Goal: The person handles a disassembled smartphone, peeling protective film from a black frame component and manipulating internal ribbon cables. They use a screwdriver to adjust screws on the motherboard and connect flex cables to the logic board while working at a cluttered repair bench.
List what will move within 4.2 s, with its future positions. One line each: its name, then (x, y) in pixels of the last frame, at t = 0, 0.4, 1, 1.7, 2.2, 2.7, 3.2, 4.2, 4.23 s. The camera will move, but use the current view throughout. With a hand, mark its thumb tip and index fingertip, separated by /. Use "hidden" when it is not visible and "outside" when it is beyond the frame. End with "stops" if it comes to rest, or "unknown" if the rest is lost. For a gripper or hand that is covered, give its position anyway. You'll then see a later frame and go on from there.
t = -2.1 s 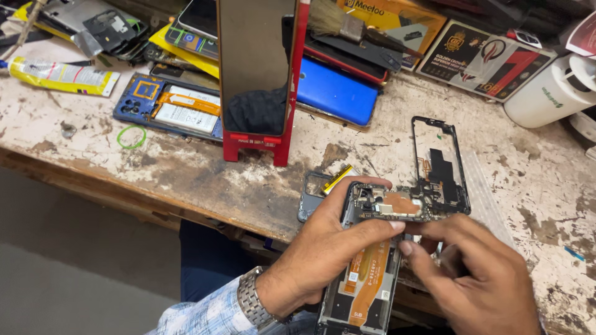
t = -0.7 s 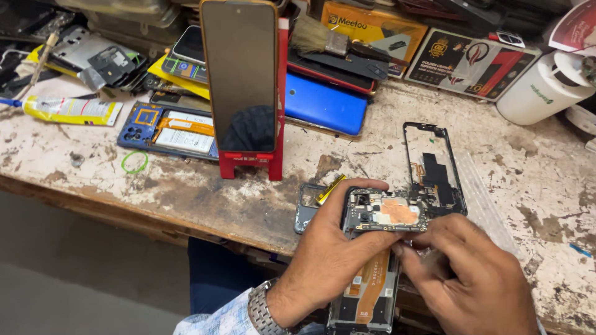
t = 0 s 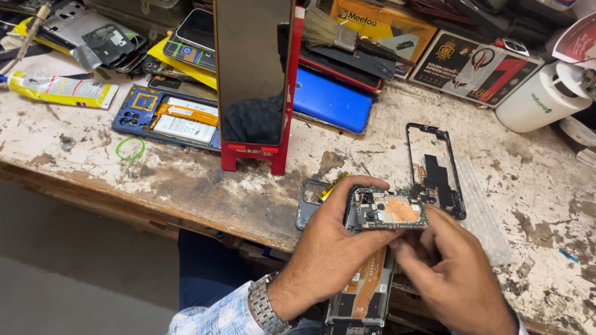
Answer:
thin flat metal pry tool: hidden (428, 238) (451, 280) (407, 267) (401, 267) (411, 276) stops
left hand: (398, 230)/(387, 192) (396, 228)/(389, 190) (382, 221)/(382, 182) (376, 214)/(375, 171) (378, 216)/(374, 175) (373, 218)/(371, 175) (376, 221)/(371, 178) (376, 230)/(362, 181) (377, 232)/(362, 182)
right hand: (397, 248)/(404, 224) (418, 247)/(439, 230) (450, 258)/(444, 242) (416, 277)/(424, 265) (409, 278)/(416, 268) (416, 282)/(424, 272) (417, 294)/(417, 278) (419, 294)/(414, 283) (419, 294)/(416, 283)

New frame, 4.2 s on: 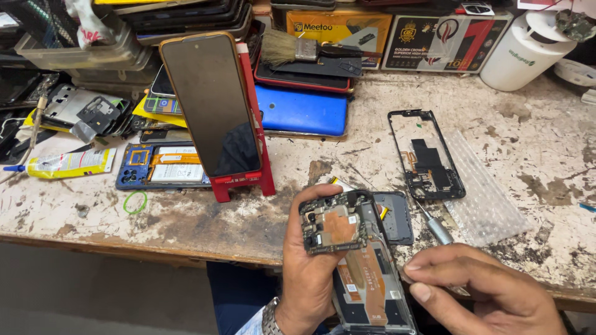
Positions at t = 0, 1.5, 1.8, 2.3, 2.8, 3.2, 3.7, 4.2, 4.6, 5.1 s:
opened smartphone with motherboard and orange ribbon cable: (359, 260) (358, 262) (359, 262) (359, 264) (362, 261) (366, 254) (366, 254) (364, 252) (361, 247) (364, 243)
thin flat metal pry tool: (406, 275) (406, 277) (424, 274) (422, 278) (415, 276) (476, 272) (472, 262) (469, 265) (459, 263) (429, 282)
left hand: (356, 237)/(335, 190) (362, 243)/(331, 198) (362, 244)/(332, 198) (363, 239)/(343, 194) (367, 236)/(350, 193) (368, 228)/(349, 187) (371, 227)/(352, 189) (371, 231)/(354, 192) (376, 235)/(356, 195) (372, 236)/(358, 197)
right hand: (421, 289)/(414, 279) (418, 292)/(414, 281) (410, 291)/(410, 276) (419, 309)/(406, 285) (433, 303)/(413, 284) (426, 271)/(423, 238) (417, 252)/(420, 236) (421, 249)/(424, 241) (416, 248)/(416, 239) (404, 251)/(417, 249)

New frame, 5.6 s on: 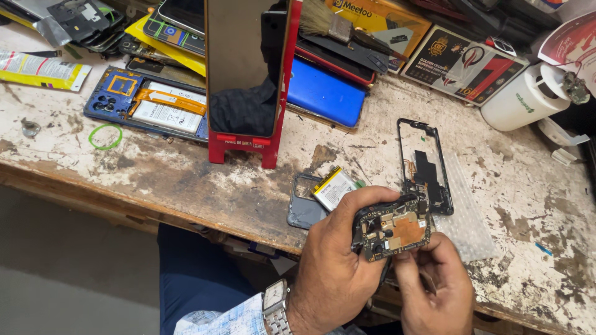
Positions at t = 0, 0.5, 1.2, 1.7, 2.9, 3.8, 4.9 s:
opened smartphone with motherboard and orange ribbon cable: (387, 238) (374, 250) (379, 252) (380, 252) (380, 254) (379, 258) (386, 263)
thin flat metal pry tool: (427, 281) (462, 274) (476, 273) (484, 268) (450, 276) hidden hidden
small orange flex cable: hidden (409, 243) (419, 250) (424, 245) (419, 241) (423, 244) (471, 246)
left hand: (394, 235)/(391, 192) (386, 222)/(381, 189) (390, 230)/(388, 193) (389, 231)/(390, 196) (389, 224)/(387, 187) (392, 223)/(388, 194) (392, 237)/(397, 200)
right hand: (401, 253)/(405, 240) (416, 257)/(414, 254) (426, 257)/(426, 261) (434, 251)/(438, 249) (408, 249)/(429, 221) (413, 246)/(447, 255) (440, 245)/(474, 268)

